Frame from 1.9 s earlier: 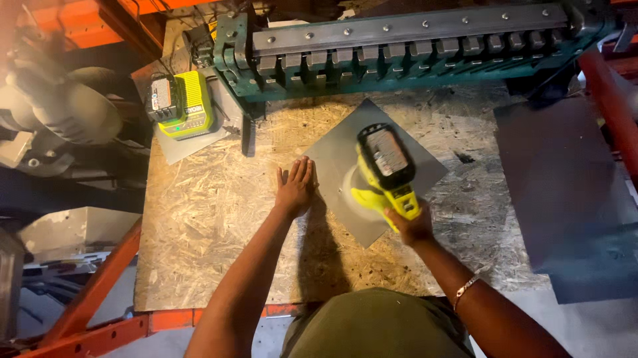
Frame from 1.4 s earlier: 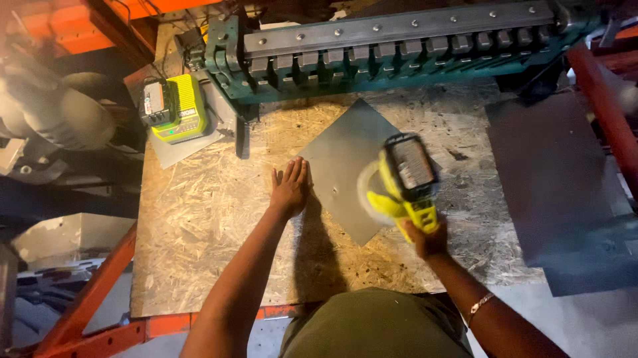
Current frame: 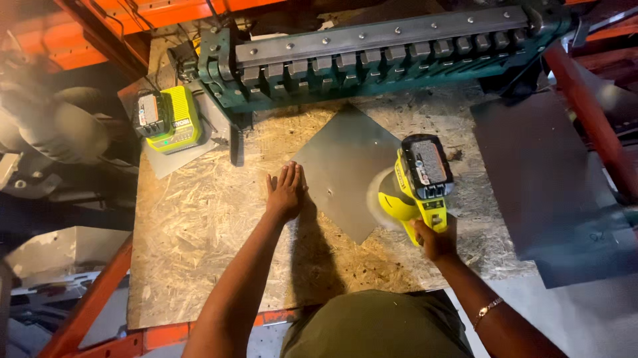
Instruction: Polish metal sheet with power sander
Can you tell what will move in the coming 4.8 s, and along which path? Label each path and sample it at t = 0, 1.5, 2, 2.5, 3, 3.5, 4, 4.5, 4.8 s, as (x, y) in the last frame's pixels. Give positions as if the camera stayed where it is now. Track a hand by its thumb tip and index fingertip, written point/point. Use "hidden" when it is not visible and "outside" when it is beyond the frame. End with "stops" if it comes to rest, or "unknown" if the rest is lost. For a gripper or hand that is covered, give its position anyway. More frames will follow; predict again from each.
yellow-green cordless power sander: (416, 187) (381, 168) (361, 176) (412, 177) (422, 144) (417, 163) (436, 164) (397, 159) (407, 158)
left hand: (306, 187)/(299, 167) (306, 187)/(299, 167) (305, 186)/(298, 167) (306, 187)/(300, 167) (305, 187)/(298, 168) (305, 186)/(298, 167) (304, 188)/(298, 167) (305, 196)/(300, 176) (316, 214)/(306, 193)
right hand: (413, 222)/(416, 229) (382, 199)/(389, 202) (363, 208)/(373, 210) (408, 211)/(414, 215) (414, 164)/(437, 164) (411, 198)/(421, 201) (426, 193)/(440, 196) (396, 192)/(403, 194) (404, 188)/(409, 194)

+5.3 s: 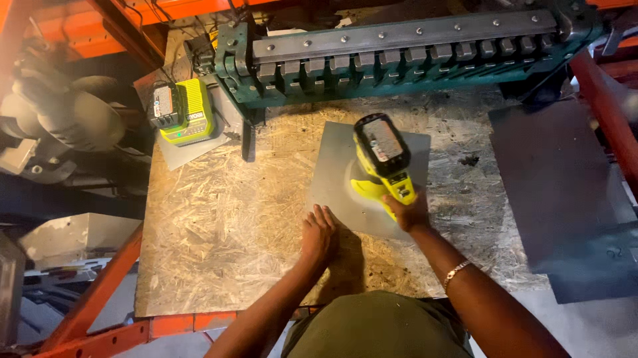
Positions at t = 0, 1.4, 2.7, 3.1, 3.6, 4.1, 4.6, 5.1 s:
yellow-green cordless power sander: (381, 167) (339, 156) (341, 134) (327, 140) (326, 135) (339, 158) (402, 148) (397, 161)
left hand: (333, 233)/(323, 208) (343, 250)/(345, 231) (343, 255)/(345, 235) (350, 261)/(344, 240) (342, 260)/(345, 242) (354, 266)/(344, 240) (354, 266)/(342, 238) (345, 255)/(344, 234)
right hand: (382, 195)/(391, 197) (338, 190)/(347, 187) (340, 167)/(342, 166) (328, 173)/(327, 170) (329, 172)/(328, 169) (342, 195)/(342, 190) (397, 184)/(402, 188) (390, 198)/(396, 186)

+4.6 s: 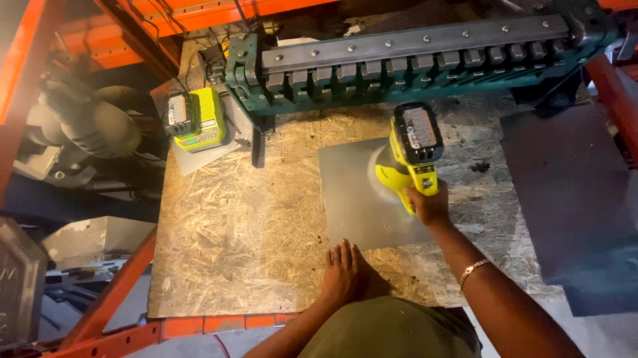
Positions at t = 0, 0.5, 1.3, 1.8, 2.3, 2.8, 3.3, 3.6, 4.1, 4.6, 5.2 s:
yellow-green cordless power sander: (411, 156) (406, 170) (373, 169) (356, 161) (333, 177) (413, 155) (432, 169) (457, 166) (440, 155) (417, 162) (368, 170)
left hand: (363, 273)/(351, 245) (354, 263)/(352, 242) (354, 264)/(353, 241) (353, 262)/(352, 241) (349, 261)/(353, 241) (349, 261)/(352, 241) (354, 261)/(352, 240) (356, 262)/(351, 240) (352, 259)/(351, 239) (360, 266)/(350, 240) (355, 262)/(350, 240)
right hand: (405, 192)/(411, 196) (399, 206)/(405, 194) (374, 205)/(374, 194) (357, 197)/(358, 195) (342, 212)/(344, 208) (406, 187)/(410, 184) (421, 200)/(427, 202) (439, 199)/(453, 195) (423, 188)/(429, 186) (408, 196)/(413, 203) (366, 208)/(369, 207)

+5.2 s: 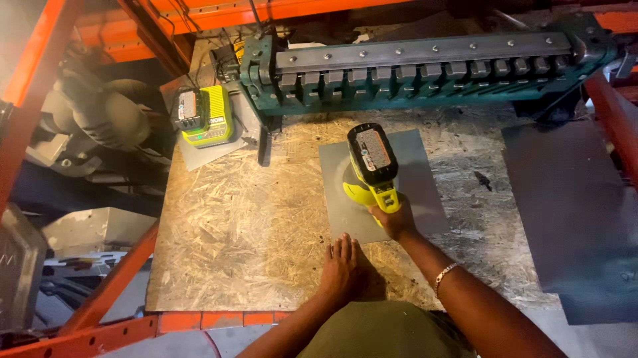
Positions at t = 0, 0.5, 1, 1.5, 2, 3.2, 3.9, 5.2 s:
yellow-green cordless power sander: (373, 171) (391, 168) (432, 172) (438, 179) (411, 161) (357, 164) (365, 162) (419, 161)
right hand: (370, 208)/(372, 207) (391, 201)/(398, 206) (422, 204)/(425, 204) (430, 212)/(434, 211) (398, 195)/(404, 198) (355, 201)/(355, 197) (361, 199)/(362, 197) (411, 193)/(415, 197)

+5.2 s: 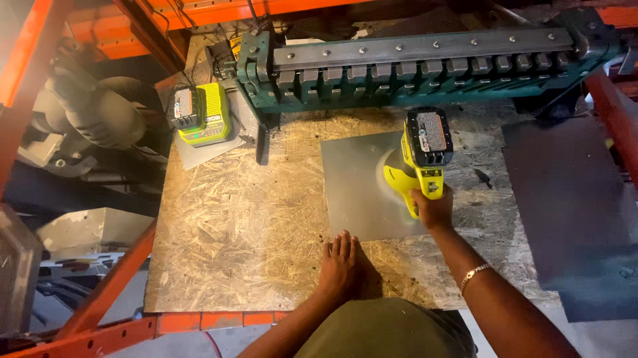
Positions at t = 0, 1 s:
yellow-green cordless power sander: (420, 160) (445, 176)
right hand: (412, 192)/(415, 196) (429, 210)/(434, 207)

